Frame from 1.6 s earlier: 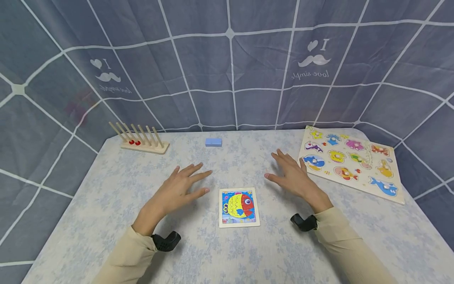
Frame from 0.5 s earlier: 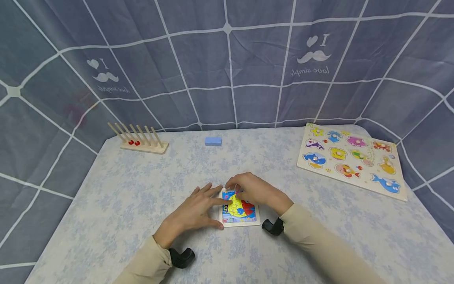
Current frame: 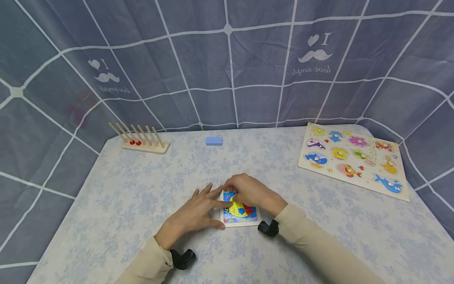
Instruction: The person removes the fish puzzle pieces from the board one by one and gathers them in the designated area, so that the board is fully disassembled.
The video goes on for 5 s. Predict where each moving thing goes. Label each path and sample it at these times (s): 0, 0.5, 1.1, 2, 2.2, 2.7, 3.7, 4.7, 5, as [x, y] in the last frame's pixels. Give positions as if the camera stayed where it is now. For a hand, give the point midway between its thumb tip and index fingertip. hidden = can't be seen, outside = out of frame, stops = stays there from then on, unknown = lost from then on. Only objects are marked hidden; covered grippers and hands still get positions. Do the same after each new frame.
blue corner jigsaw piece: [228, 196] [228, 196] [228, 196] [227, 196] [227, 196] [227, 195] [228, 194] [266, 192] [267, 192]
right hand: [226, 194] [227, 197] [226, 196] [225, 197] [225, 197] [225, 197] [225, 195] [261, 187] [263, 188]

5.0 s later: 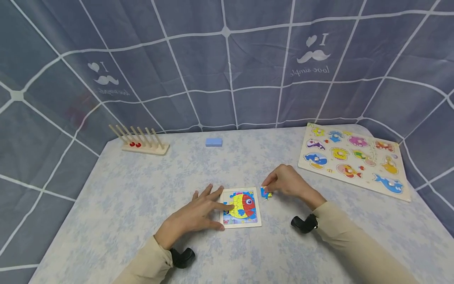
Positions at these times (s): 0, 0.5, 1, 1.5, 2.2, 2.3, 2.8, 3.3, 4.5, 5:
yellow, blue and red edge jigsaw piece: [239, 196] [239, 196] [239, 196] [239, 196] [239, 194] [239, 195] [237, 198] [239, 192] [278, 192] [278, 193]
right hand: [262, 189] [263, 190] [262, 187] [236, 195] [234, 200] [234, 201] [233, 202] [237, 190] [276, 189] [276, 189]

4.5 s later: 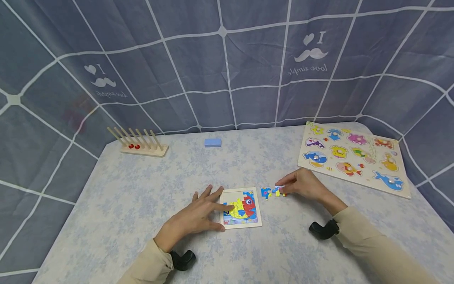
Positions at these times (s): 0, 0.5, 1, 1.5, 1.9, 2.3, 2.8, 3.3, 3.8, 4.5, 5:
blue and red fish-eye jigsaw piece: [248, 197] [248, 197] [248, 197] [248, 197] [249, 201] [249, 201] [248, 201] [248, 200] [248, 199] [263, 188] [289, 188]
right hand: [276, 188] [276, 189] [259, 186] [244, 190] [244, 189] [243, 190] [243, 189] [242, 194] [245, 201] [261, 186] [287, 186]

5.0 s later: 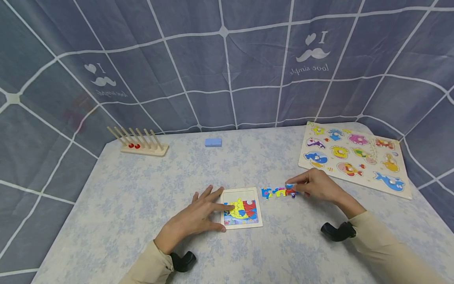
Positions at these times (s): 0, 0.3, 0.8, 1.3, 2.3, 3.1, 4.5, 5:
right hand: [288, 187] [290, 188] [292, 188] [292, 189] [256, 193] [230, 209] [231, 209] [227, 217]

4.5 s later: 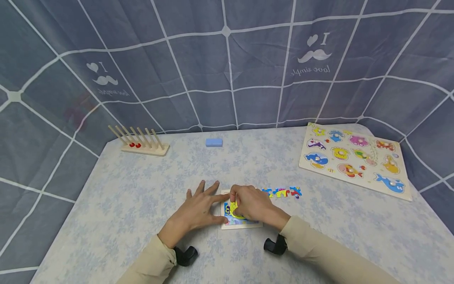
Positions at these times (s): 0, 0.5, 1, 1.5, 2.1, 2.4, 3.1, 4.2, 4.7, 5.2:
blue and yellow fish-tail jigsaw piece: [229, 208] [231, 212] [238, 202] [265, 205] [271, 212] [271, 211] [270, 208] hidden hidden hidden
right hand: [232, 209] [228, 217] [236, 199] [262, 204] [269, 208] [272, 212] [271, 210] [242, 202] [238, 207] [238, 206]

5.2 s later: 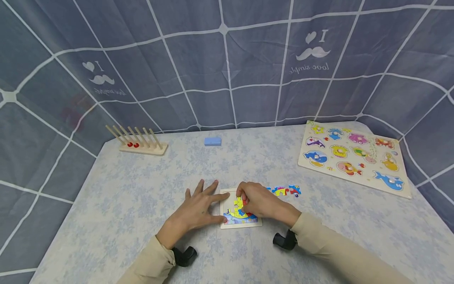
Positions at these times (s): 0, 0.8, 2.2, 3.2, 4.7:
yellow fish-body jigsaw piece: [240, 204] [243, 209] [271, 199] [283, 205] hidden
right hand: [237, 205] [239, 214] [268, 199] [282, 204] [250, 208]

